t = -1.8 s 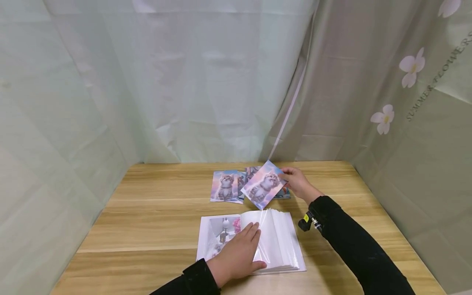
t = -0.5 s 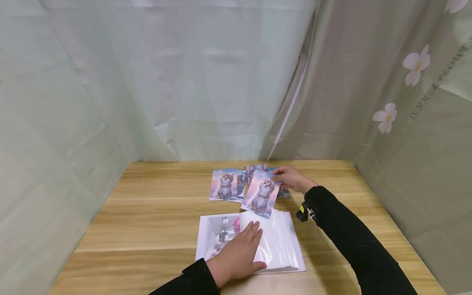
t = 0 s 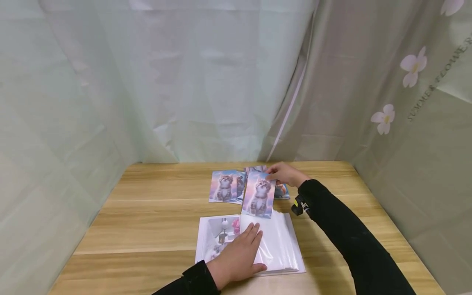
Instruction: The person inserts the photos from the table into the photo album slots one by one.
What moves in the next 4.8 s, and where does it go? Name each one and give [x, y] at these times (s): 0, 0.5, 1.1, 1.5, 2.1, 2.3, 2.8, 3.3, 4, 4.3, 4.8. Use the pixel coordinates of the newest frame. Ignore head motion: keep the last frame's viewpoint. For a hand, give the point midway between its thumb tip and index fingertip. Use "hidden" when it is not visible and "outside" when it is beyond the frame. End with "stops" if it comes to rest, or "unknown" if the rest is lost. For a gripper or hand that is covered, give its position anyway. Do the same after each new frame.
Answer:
pastel gray kitten photo: [259, 195] [257, 198] [256, 203] [256, 207] [257, 214] [257, 218] [258, 222] stops
right hand: [258, 178] [253, 180] [251, 186] [250, 189] [250, 197] [250, 199] [251, 203] [251, 206] [250, 204] stops

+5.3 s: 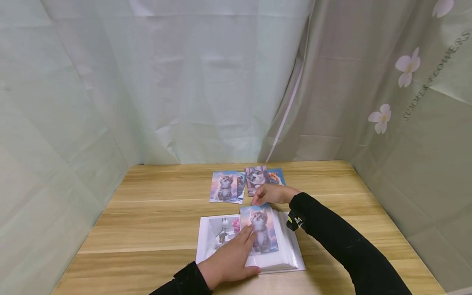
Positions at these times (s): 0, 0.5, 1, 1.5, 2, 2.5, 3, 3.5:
right hand: [247, 206] [247, 210] [248, 212] [248, 213] [249, 208] [251, 201] [255, 195] unknown

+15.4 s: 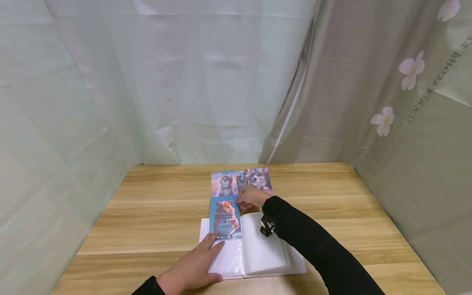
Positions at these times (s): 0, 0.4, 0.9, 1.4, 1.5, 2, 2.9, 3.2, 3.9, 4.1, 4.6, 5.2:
blue hamster photo: [225, 218] [224, 218] [225, 218] [224, 224] [224, 227] [224, 234] [224, 235] [223, 236] [224, 241] [224, 243] stops
right hand: [229, 203] [226, 197] [225, 199] [223, 204] [223, 206] [222, 212] [217, 211] [217, 212] [217, 217] stops

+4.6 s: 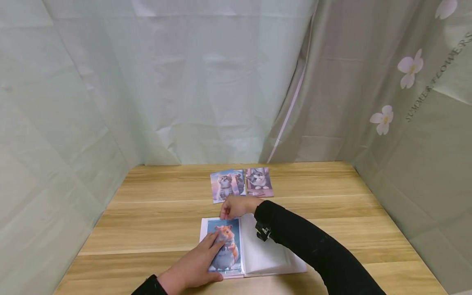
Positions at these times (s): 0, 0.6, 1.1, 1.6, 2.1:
right hand: [218, 221] [218, 220] [217, 217] [221, 207] unknown

